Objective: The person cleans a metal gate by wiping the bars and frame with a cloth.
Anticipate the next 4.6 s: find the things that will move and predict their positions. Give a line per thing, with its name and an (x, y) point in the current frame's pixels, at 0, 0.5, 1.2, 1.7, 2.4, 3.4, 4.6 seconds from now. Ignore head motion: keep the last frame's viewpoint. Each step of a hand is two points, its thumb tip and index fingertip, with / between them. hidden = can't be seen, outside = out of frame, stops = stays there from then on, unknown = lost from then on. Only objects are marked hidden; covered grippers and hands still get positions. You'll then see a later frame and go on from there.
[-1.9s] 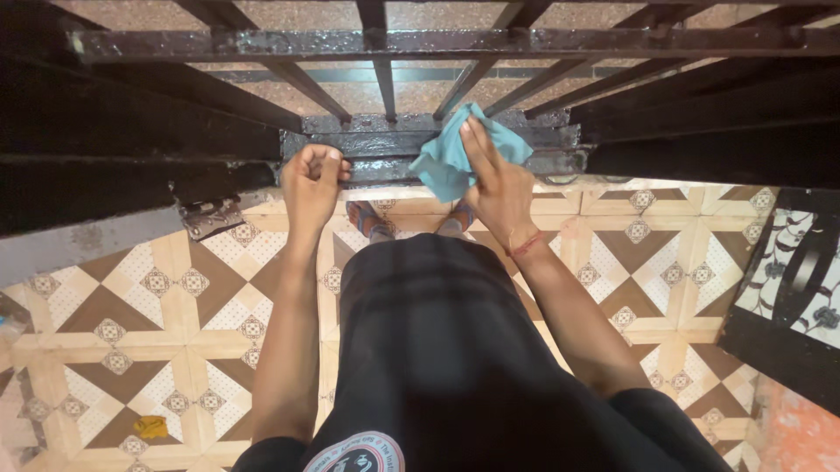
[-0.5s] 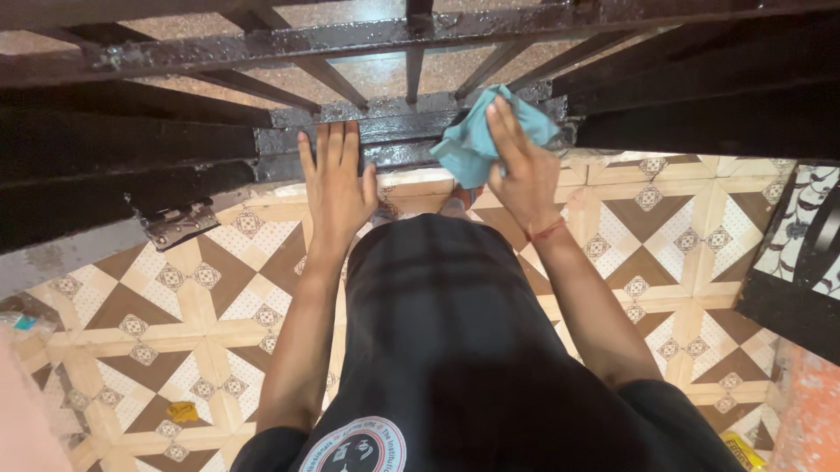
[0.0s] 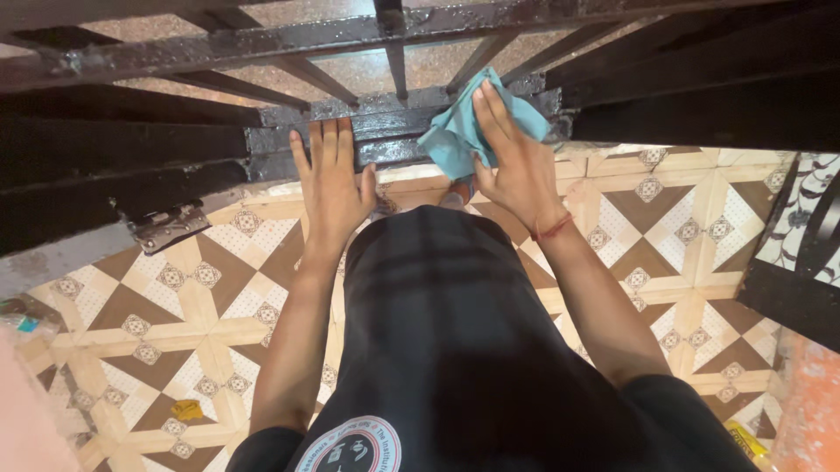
light blue cloth: (479, 126) (491, 131) (507, 123) (510, 125) (458, 129) (421, 138) (342, 140)
left hand: (374, 168)/(340, 120) (375, 167)/(338, 120) (378, 169)/(340, 121) (379, 171)/(341, 125) (378, 183)/(345, 124) (406, 174)/(371, 125) (339, 181)/(307, 143)
right hand: (476, 152)/(476, 87) (489, 165)/(485, 100) (500, 153)/(522, 85) (523, 137)/(516, 91) (416, 188)/(437, 115) (422, 194)/(425, 122) (332, 179)/(307, 122)

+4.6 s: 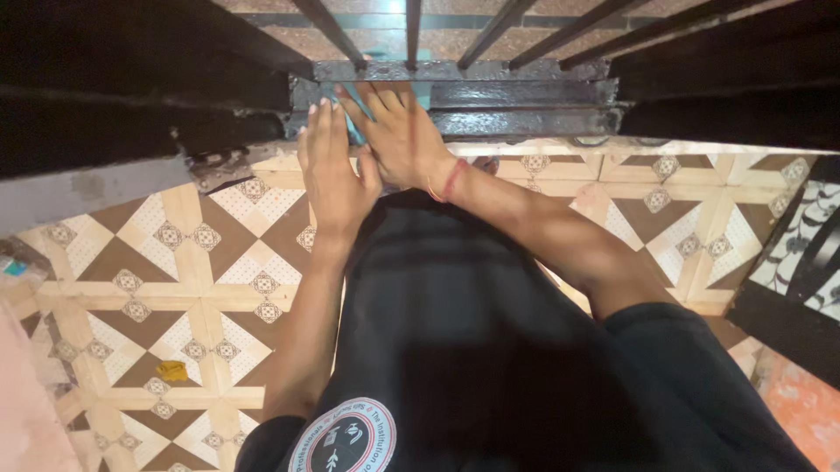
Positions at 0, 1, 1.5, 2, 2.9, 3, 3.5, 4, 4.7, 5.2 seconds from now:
light blue cloth: (374, 108) (391, 118) (408, 125) (406, 107) (430, 95) (429, 97) (455, 102) (471, 117) (481, 105) (480, 104)
left hand: (365, 150)/(338, 106) (365, 143)/(337, 101) (366, 143)/(333, 98) (371, 139)/(345, 93) (386, 120)/(362, 73) (388, 117)/(362, 70) (389, 122)/(360, 73) (388, 123)/(354, 71) (387, 119)/(351, 63) (384, 115)/(350, 59)
right hand: (358, 147)/(341, 83) (390, 171)/(367, 107) (411, 169)/(390, 104) (402, 149)/(383, 80) (404, 130)/(415, 70) (406, 124)/(414, 57) (421, 138)/(437, 73) (442, 156)/(458, 88) (450, 146)/(484, 83) (449, 145)/(479, 81)

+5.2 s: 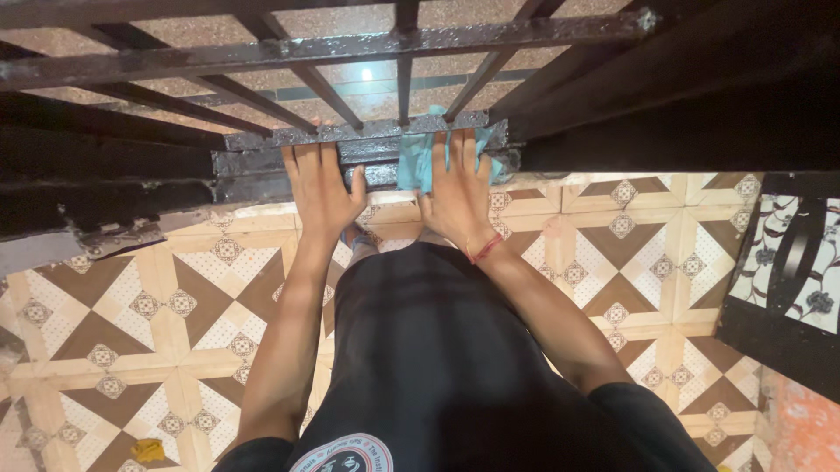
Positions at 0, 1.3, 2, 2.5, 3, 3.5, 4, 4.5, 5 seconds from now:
light blue cloth: (446, 155) (437, 155) (363, 158) (318, 158) (282, 169) (278, 176) (278, 175) (272, 172) (262, 175)
left hand: (360, 171)/(325, 125) (370, 189)/(344, 143) (368, 200)/(341, 157) (361, 176)/(309, 143) (323, 188)/(292, 157) (312, 191)/(266, 162) (307, 180)/(249, 160) (299, 181)/(245, 153) (276, 191)/(247, 154)
right hand: (422, 192)/(443, 135) (409, 217)/(432, 156) (380, 206)/(365, 165) (396, 200)/(390, 171) (400, 184)/(399, 167) (405, 170)/(409, 142) (408, 173)/(412, 137) stops

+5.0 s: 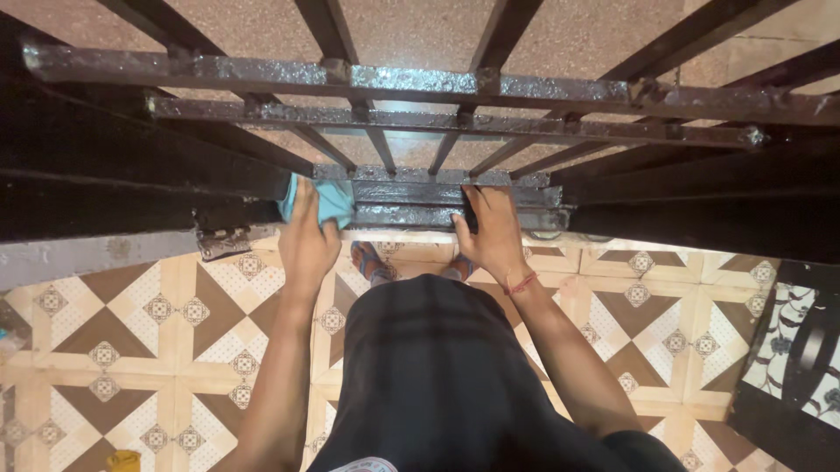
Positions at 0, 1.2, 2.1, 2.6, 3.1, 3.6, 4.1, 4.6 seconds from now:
light blue cloth: (319, 201) (364, 207) (412, 207) (397, 189) (440, 203) (491, 197) (496, 196) (498, 190)
left hand: (329, 216)/(310, 180) (377, 237)/(373, 186) (422, 231)/(413, 187) (417, 217)/(397, 173) (415, 232)/(401, 183) (388, 211)/(376, 180) (398, 222)/(370, 179) (397, 225)/(369, 177)
right hand: (457, 217)/(467, 185) (456, 221)/(464, 184) (444, 230)/(452, 194) (435, 251)/(426, 209) (461, 243)/(464, 200) (448, 231)/(466, 183) (447, 223)/(484, 183) (443, 220)/(480, 180)

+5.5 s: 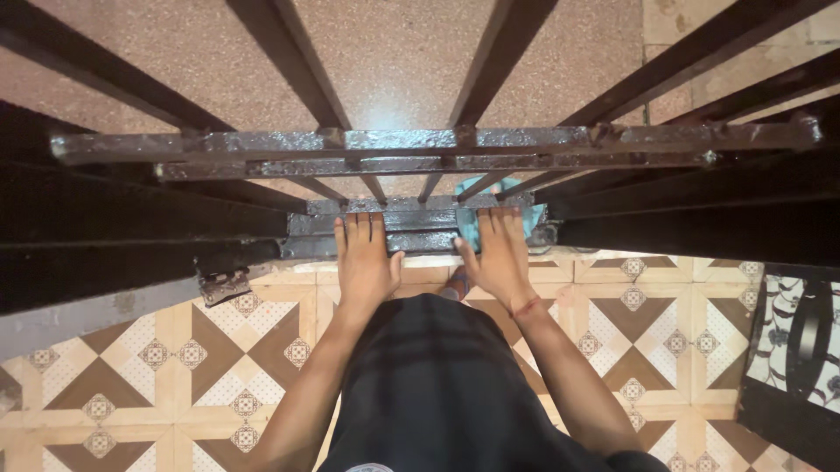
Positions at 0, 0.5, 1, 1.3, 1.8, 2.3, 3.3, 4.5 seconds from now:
light blue cloth: (496, 215) (490, 204) (488, 202) (495, 216) (515, 224) (549, 232) (523, 223) (517, 228)
right hand: (456, 242)/(483, 205) (457, 228)/(473, 197) (459, 225)/(476, 189) (464, 239)/(484, 202) (505, 254)/(501, 217) (542, 249)/(543, 233) (503, 243)/(515, 223) (496, 245)/(507, 237)

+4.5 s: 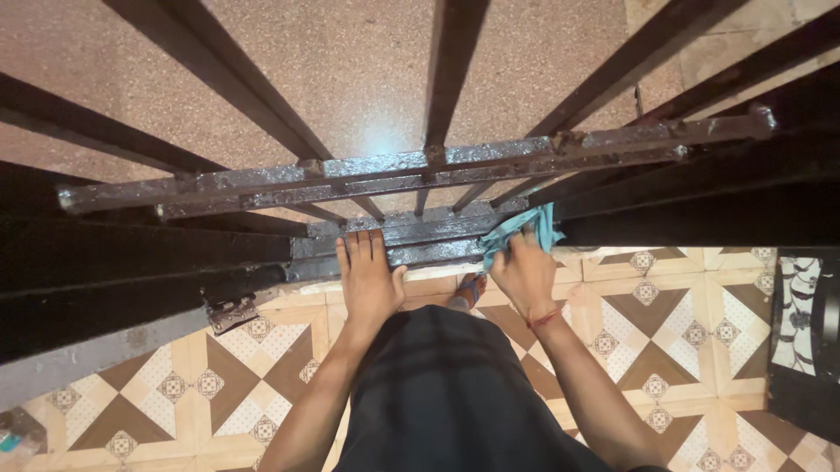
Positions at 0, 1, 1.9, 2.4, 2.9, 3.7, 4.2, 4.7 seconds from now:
light blue cloth: (521, 232) (465, 241) (461, 241) (473, 248) (451, 225) (377, 240) (365, 254) (356, 246)
left hand: (404, 269)/(374, 228) (404, 268)/(375, 228) (405, 269)/(376, 229) (401, 272)/(370, 232) (402, 273)/(372, 232) (380, 275)/(368, 240) (400, 282)/(374, 240) (387, 267)/(368, 232)
right hand: (501, 251)/(512, 242) (461, 263)/(471, 246) (459, 283)/(472, 231) (466, 288)/(472, 234) (419, 277)/(434, 215) (377, 265)/(370, 228) (426, 238)/(427, 210) (426, 238)/(431, 217)

